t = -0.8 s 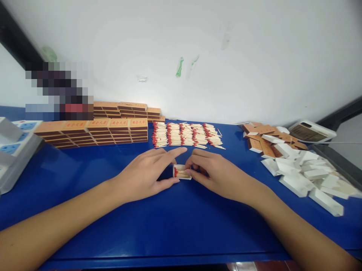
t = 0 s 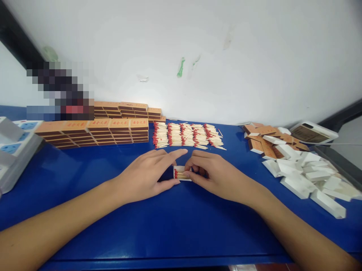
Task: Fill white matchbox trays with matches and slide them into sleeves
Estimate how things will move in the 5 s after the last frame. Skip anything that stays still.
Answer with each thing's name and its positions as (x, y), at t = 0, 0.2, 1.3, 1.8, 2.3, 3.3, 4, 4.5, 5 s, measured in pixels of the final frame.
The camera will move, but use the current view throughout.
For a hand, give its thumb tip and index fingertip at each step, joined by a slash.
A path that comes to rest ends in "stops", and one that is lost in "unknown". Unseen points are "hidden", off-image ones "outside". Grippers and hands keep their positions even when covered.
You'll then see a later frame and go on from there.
red-tipped wooden match: (201, 148) (201, 148) (201, 150) (200, 150) (182, 174) hidden hidden hidden hidden
red-tipped wooden match: hidden hidden hidden hidden (201, 152) (201, 152) (199, 152) (200, 153) (183, 171)
right hand: (188, 171)/(188, 174) (199, 154)/(201, 159) (203, 149)/(207, 154) (199, 150)/(203, 155) (187, 174)/(189, 178) (205, 148)/(209, 153) (202, 153)/(202, 155) (204, 152)/(206, 156) (190, 166)/(192, 169)

